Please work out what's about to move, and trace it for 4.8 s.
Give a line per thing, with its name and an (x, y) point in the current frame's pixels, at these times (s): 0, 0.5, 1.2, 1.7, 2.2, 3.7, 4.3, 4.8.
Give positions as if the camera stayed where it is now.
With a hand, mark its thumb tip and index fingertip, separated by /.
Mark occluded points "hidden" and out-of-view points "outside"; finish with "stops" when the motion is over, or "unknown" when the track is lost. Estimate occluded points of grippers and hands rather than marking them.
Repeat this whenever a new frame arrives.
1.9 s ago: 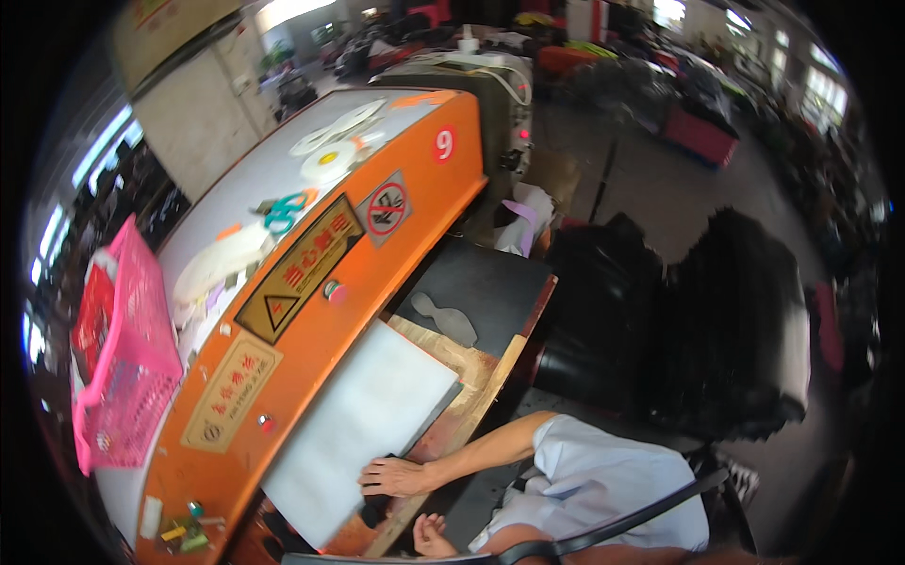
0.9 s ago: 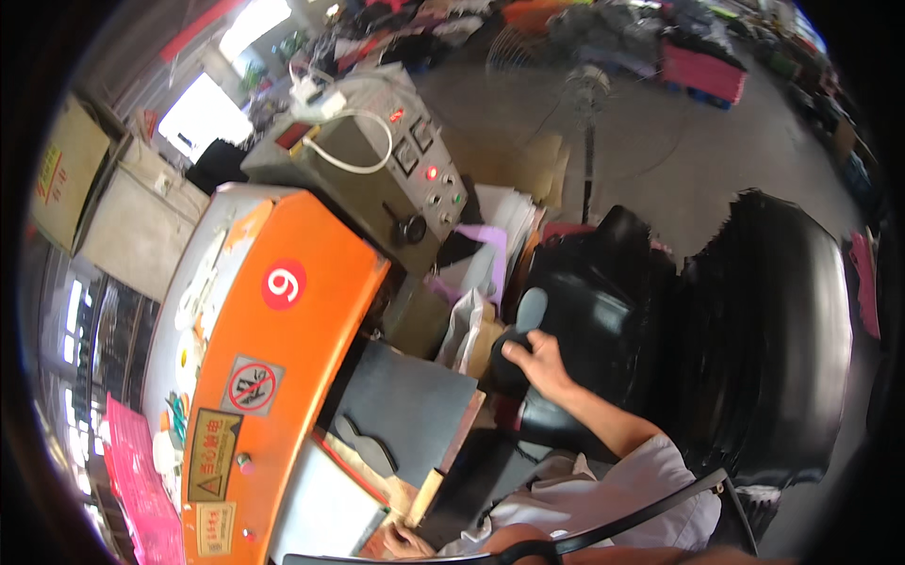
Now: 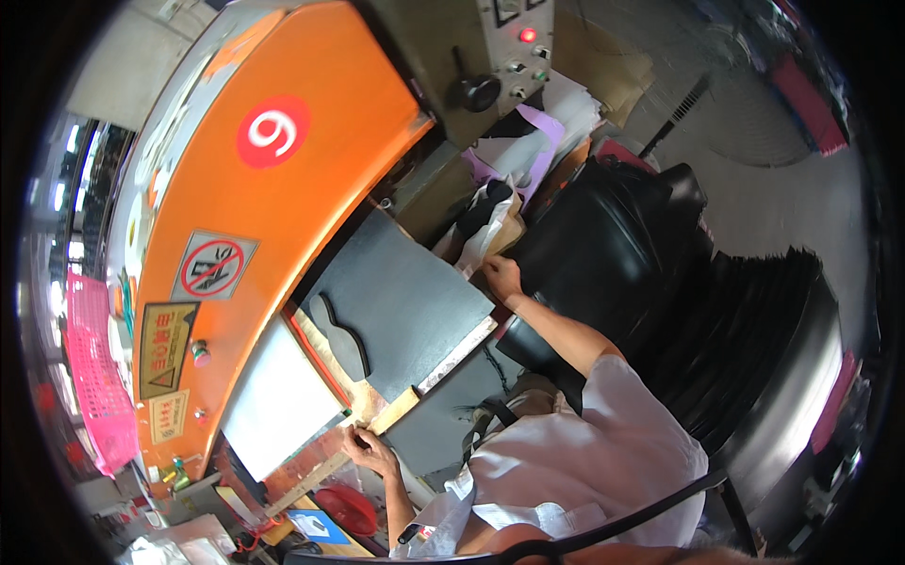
left hand: (358, 432)/(350, 427) (371, 424)/(366, 418) (377, 497)/(376, 492) (322, 518)/(311, 522) (276, 480)/(269, 484) (362, 533)/(363, 530) outside (305, 564)/(305, 559)
right hand: (482, 265)/(485, 263) (508, 355)/(508, 354) (383, 485)/(384, 482) (288, 480)/(293, 479) (252, 459)/(241, 446) outside outside outside

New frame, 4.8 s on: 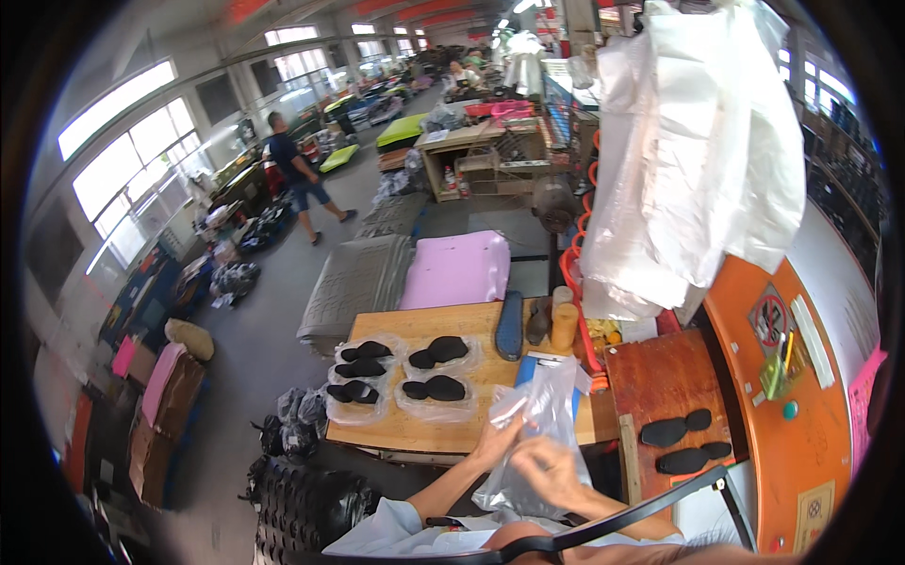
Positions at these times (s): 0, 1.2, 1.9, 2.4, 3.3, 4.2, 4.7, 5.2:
clear plastic bag: (534, 438) (486, 445) (509, 454) (502, 451) (507, 437) (525, 445) (539, 455) (516, 476)
left hand: (525, 416)/(528, 407) (531, 455)/(526, 449) (440, 465)/(445, 467) (470, 444)/(470, 430) (436, 421)/(440, 420) (437, 438)/(452, 431) (475, 481)/(479, 468) (470, 469)/(447, 446)
right hand: (511, 464)/(518, 462) (526, 456)/(535, 463) (569, 417)/(572, 424) (522, 456)/(529, 440) (573, 421)/(575, 415) (591, 417)/(588, 412) (615, 411)/(602, 418) (551, 458)/(546, 453)

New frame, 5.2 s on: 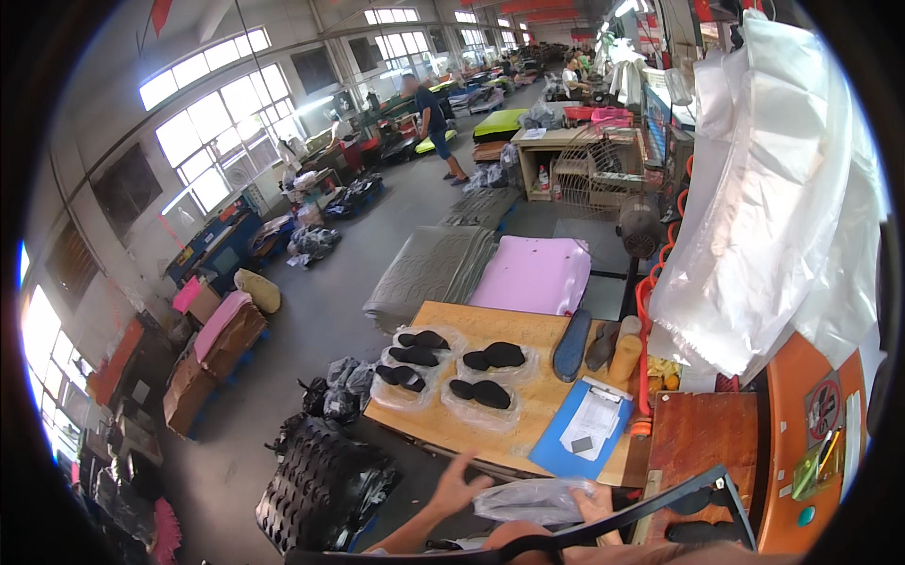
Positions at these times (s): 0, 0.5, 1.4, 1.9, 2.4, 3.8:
clear plastic bag: (530, 500) (531, 500) (550, 319) (540, 476) (525, 477) (514, 508)
left hand: (488, 482)/(474, 453) (495, 483)/(498, 469) (513, 267)/(504, 239) (487, 466)/(494, 466) (466, 451)/(477, 444) (459, 488)/(450, 498)
right hand: (569, 493)/(567, 485) (565, 491)/(562, 492) (589, 366)/(590, 362) (603, 464)/(597, 469) (592, 492)/(589, 487) (574, 508)/(568, 518)

